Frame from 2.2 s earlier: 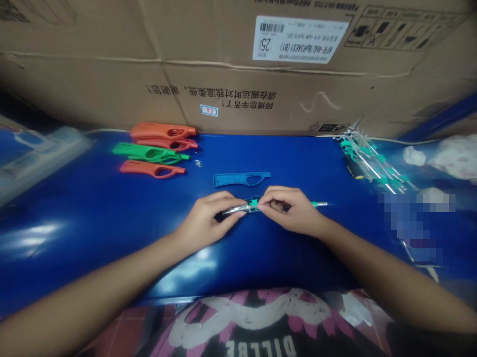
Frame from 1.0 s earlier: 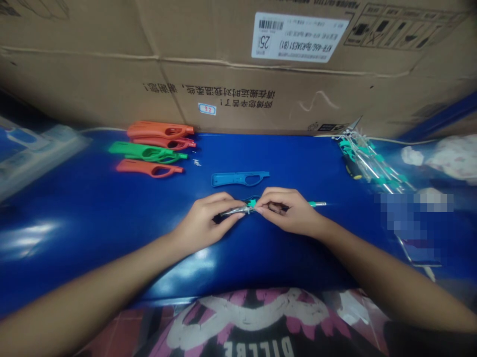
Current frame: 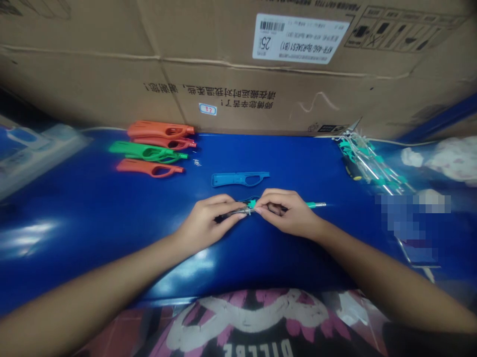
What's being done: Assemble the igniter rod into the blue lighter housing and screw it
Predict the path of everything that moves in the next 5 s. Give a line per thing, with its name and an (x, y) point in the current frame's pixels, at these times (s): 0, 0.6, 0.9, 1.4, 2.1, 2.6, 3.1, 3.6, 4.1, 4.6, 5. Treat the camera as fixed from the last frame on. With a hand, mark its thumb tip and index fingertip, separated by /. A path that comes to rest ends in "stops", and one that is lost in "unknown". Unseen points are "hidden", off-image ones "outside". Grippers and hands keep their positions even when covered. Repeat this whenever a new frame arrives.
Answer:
left hand: (242, 217)/(249, 209) (243, 215)/(249, 207) (243, 215)/(250, 207) (244, 218)/(252, 208) (243, 216)/(250, 207) (244, 216)/(250, 207) (245, 217)/(252, 208) (245, 217)/(250, 208) (246, 219)/(252, 209) (238, 214)/(245, 206) (237, 216)/(236, 207)

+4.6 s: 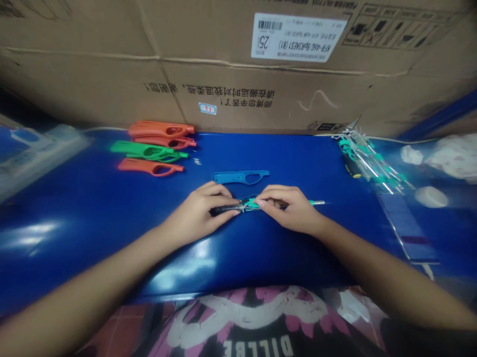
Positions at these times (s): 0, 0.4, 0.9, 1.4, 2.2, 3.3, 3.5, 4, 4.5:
igniter rod with green fittings: (255, 205) (254, 206) (253, 204) (253, 204) (261, 206) (268, 207) (267, 207) (264, 205) (324, 200)
blue lighter housing base half: (235, 207) (234, 207) (236, 206) (235, 206) (242, 204) (242, 206) (241, 206) (240, 205) (245, 207)
blue lighter housing cover half: (240, 177) (240, 177) (240, 177) (240, 177) (240, 177) (254, 181) (261, 175) (248, 192) (246, 201)
left hand: (238, 212)/(245, 204) (237, 214)/(236, 205) (233, 208)/(238, 206) (233, 209)/(236, 207) (235, 211)/(241, 205) (232, 213)/(228, 208) (228, 215)/(227, 211) (230, 200)/(239, 182) (234, 212)/(240, 195)
right hand: (259, 204)/(254, 206) (258, 203)/(254, 207) (257, 217)/(242, 206) (256, 219)/(242, 207) (283, 207)/(282, 207) (280, 189)/(278, 188) (282, 189)/(281, 189) (274, 185)/(271, 182) (261, 210)/(254, 192)

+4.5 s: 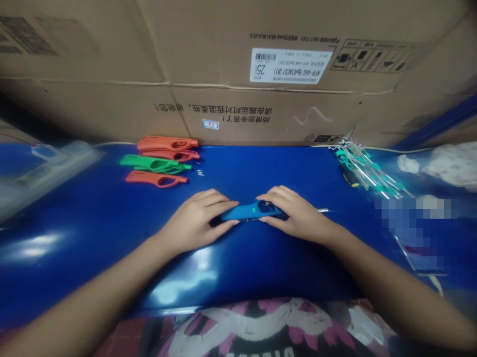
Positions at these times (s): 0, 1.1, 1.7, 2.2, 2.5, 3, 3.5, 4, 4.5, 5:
igniter rod with green fittings: (322, 210) (317, 208) (316, 206) (313, 199) (318, 203) (312, 204) (315, 208) (324, 206) (297, 198) (276, 191)
blue lighter housing base half: (246, 217) (245, 218) (246, 217) (247, 212) (248, 214) (244, 214) (244, 223) (242, 213) (245, 214) (235, 198)
blue lighter housing cover half: (247, 211) (247, 213) (248, 213) (249, 208) (249, 210) (244, 210) (245, 220) (243, 210) (245, 211) (236, 195)
left hand: (235, 222)/(241, 205) (236, 223)/(240, 209) (239, 223)/(242, 213) (235, 219)/(240, 212) (235, 221)/(239, 213) (243, 220)/(248, 207) (242, 232)/(254, 218) (234, 221)/(241, 209) (233, 218)/(240, 208) (221, 204)/(227, 194)
right hand: (262, 219)/(255, 202) (261, 220)/(254, 203) (264, 217)/(257, 211) (266, 212)/(263, 205) (266, 212)/(269, 208) (261, 220)/(254, 205) (260, 224)/(252, 216) (269, 212)/(270, 210) (264, 216)/(261, 206) (283, 195)/(280, 190)

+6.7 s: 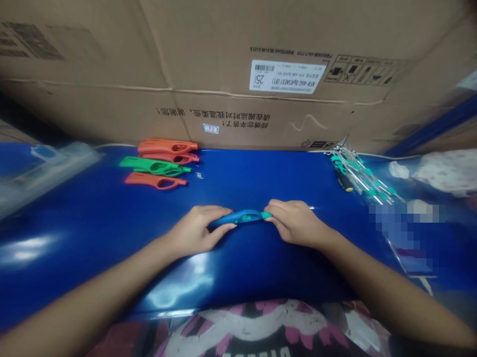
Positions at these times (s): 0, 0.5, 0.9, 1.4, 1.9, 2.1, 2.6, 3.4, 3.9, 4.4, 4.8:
igniter rod with green fittings: (267, 215) (269, 206) (271, 204) (271, 209) (273, 202) (272, 195) (280, 160) (277, 151) (281, 165) (279, 170) (260, 187)
blue lighter housing base half: (238, 219) (242, 211) (240, 211) (241, 217) (242, 210) (243, 203) (247, 162) (245, 154) (245, 183) (246, 190) (244, 195)
blue lighter housing cover half: (239, 215) (243, 208) (240, 208) (241, 214) (242, 206) (243, 200) (248, 160) (246, 152) (245, 180) (246, 187) (243, 192)
black and yellow screwdriver: (344, 182) (344, 182) (344, 182) (344, 182) (344, 182) (344, 182) (344, 182) (344, 182) (344, 177) (350, 167) (232, 154)
left hand: (234, 228)/(238, 221) (233, 218)/(238, 206) (234, 220)/(236, 206) (235, 226)/(239, 214) (229, 216)/(234, 202) (231, 209)/(233, 194) (235, 164)/(237, 156) (235, 158)/(233, 151) (236, 192)/(236, 181) (236, 200)/(239, 187) (238, 205)/(241, 190)
right hand: (268, 217)/(266, 216) (269, 210)/(266, 207) (271, 209)/(266, 203) (271, 213)/(268, 208) (273, 205)/(271, 203) (276, 199)/(272, 194) (269, 206)/(262, 202) (266, 212)/(252, 197) (338, 182)/(347, 173) (343, 162)/(345, 154) (240, 156)/(238, 149)

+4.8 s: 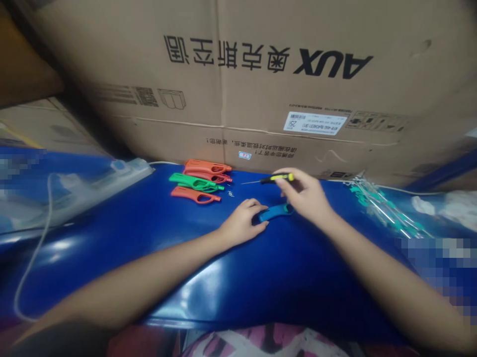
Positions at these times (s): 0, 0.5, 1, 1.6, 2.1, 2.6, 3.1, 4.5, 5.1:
igniter rod with green fittings: (289, 208) (312, 198) (315, 217) (306, 223) (306, 223) (306, 223) (306, 223) hidden (342, 209)
blue lighter housing base half: (273, 214) (267, 219) (287, 230) (289, 229) (289, 229) (289, 229) (289, 229) (283, 232) (282, 234)
blue lighter housing cover half: (273, 211) (267, 216) (287, 227) (290, 226) (290, 226) (290, 226) (290, 226) (283, 230) (282, 231)
black and yellow screwdriver: (274, 178) (254, 183) (317, 194) (307, 205) (309, 204) (318, 208) (316, 210) (310, 212) (305, 212)
left hand: (268, 223)/(271, 210) (268, 225)/(271, 212) (281, 243)/(284, 221) (279, 230)/(281, 225) (279, 227)/(278, 229) (280, 232)/(279, 233) (281, 235)/(281, 235) (278, 246)/(284, 223) (277, 244)/(284, 225)
right hand: (279, 180)/(276, 174) (259, 186)/(258, 181) (343, 177)/(329, 187) (326, 187)/(313, 196) (331, 186)/(319, 194) (340, 194)/(325, 197) (335, 195)/(324, 198) (296, 224)/(314, 195) (297, 226)/(307, 194)

